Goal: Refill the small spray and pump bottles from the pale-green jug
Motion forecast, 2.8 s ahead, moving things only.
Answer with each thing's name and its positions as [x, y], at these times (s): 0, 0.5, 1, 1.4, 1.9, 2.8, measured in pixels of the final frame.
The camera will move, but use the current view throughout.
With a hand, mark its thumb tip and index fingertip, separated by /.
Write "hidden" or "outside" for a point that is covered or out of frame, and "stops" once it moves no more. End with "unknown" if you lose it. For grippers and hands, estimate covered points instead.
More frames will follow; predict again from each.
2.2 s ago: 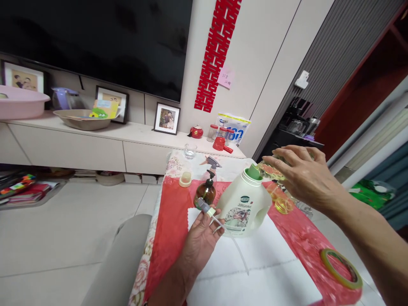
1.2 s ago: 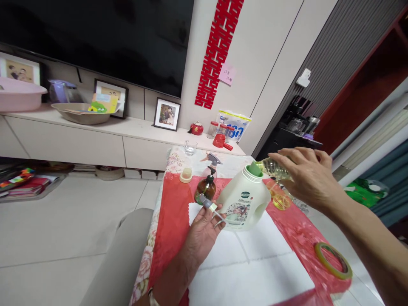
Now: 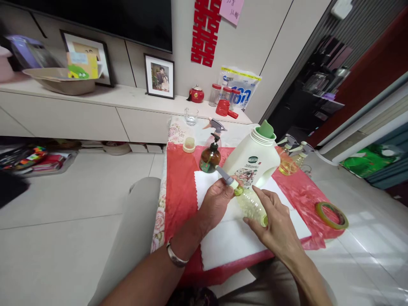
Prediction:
grey trigger spray head with tube: [226, 177] [227, 177] [220, 175] [219, 176] [213, 173] [216, 174]
left hand: [236, 186]/[237, 179] [236, 188]/[242, 184] [230, 185]/[231, 178] [230, 186]/[232, 179] [225, 181]/[227, 175] [227, 184]/[229, 178]
right hand: [248, 214]/[254, 188] [256, 218]/[256, 192] unknown

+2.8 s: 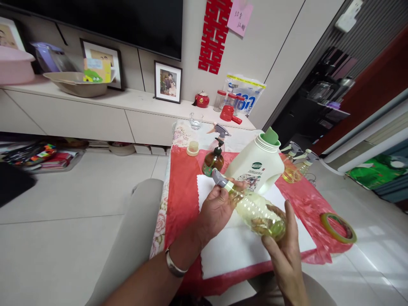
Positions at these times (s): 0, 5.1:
ribbed yellow spray bottle: [260, 215] [234, 147]
grey trigger spray head with tube: [219, 178] [241, 129]
ribbed yellow spray bottle: [294, 173] [247, 240]
grey trigger spray head with tube: [310, 156] [257, 203]
left hand: [231, 189]/[232, 183] [260, 235]/[258, 215]
right hand: [270, 231]/[287, 204] [244, 238]/[235, 221]

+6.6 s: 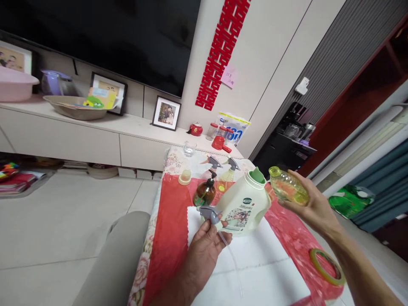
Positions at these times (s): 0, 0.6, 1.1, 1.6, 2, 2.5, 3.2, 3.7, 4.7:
ribbed yellow spray bottle: [289, 187] [282, 178] [279, 171] [277, 168] [276, 165] [277, 165] [294, 223] [263, 272] [237, 261]
grey trigger spray head with tube: [210, 215] [210, 215] [210, 215] [210, 216] [211, 216] [211, 217] [203, 210] [189, 205] [211, 216]
left hand: [218, 224]/[217, 219] [217, 221]/[217, 218] [218, 224]/[218, 218] [216, 220]/[218, 219] [219, 226]/[219, 220] [220, 224]/[219, 219] [212, 218]/[210, 212] [200, 208]/[199, 201] [219, 225]/[222, 217]
right hand: [278, 197]/[288, 171] [286, 183]/[275, 162] [296, 173]/[269, 160] [289, 168]/[266, 158] [284, 164]/[266, 158] [290, 167]/[270, 157] [283, 235]/[288, 201] [260, 286]/[264, 249] [233, 276]/[244, 239]

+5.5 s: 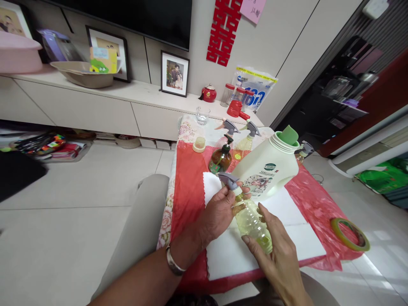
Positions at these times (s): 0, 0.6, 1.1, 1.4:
left hand: [237, 191]/[240, 185] [231, 188]/[233, 183] stops
right hand: [249, 235]/[261, 206] [278, 227]/[268, 204] [273, 229]/[256, 211] [244, 239]/[266, 210]

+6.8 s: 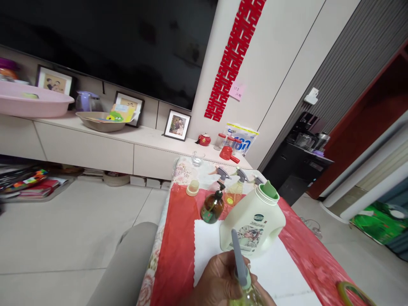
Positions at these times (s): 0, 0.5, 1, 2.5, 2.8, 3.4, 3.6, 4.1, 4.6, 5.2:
smooth yellow spray bottle: [250, 297] [293, 286] [326, 277] [290, 184] [288, 179] [289, 178] [296, 192] [292, 284] [265, 284] [250, 277]
grey trigger spray head with tube: [239, 258] [214, 229] [223, 236] [227, 237] [227, 237] [227, 237] [223, 235] [204, 220] [217, 227] [219, 231]
left hand: [245, 295]/[244, 264] [216, 243]/[216, 230] [224, 249]/[226, 238] [230, 254]/[230, 241] [230, 255]/[231, 242] [230, 254]/[231, 242] [228, 251]/[228, 239] [212, 229]/[210, 221] [224, 241]/[223, 230] [227, 249]/[228, 234]

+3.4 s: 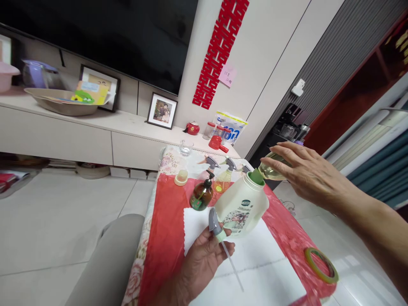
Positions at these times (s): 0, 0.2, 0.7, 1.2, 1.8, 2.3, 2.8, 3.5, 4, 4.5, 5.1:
smooth yellow spray bottle: [275, 166] [281, 178] [272, 257] [249, 260] [237, 256] [238, 268] [228, 249] [249, 277] [242, 276] [242, 294] [271, 211]
grey trigger spray head with tube: [215, 223] [212, 222] [193, 208] [206, 215] [208, 218] [211, 220] [195, 211] [217, 233] [228, 240] [257, 263] [286, 196]
left hand: [219, 238]/[219, 227] [217, 235]/[217, 224] [201, 216]/[199, 209] [213, 227]/[212, 217] [216, 234]/[216, 221] [217, 237]/[222, 225] [205, 225]/[203, 210] [228, 255]/[224, 231] [240, 268]/[233, 238] [265, 297]/[256, 263] [217, 243]/[210, 230]
right hand: [284, 169]/[262, 162] [283, 185]/[273, 162] [270, 268]/[266, 233] [249, 272]/[247, 235] [236, 271]/[240, 233] [248, 268]/[236, 236] [236, 281]/[241, 228] unknown

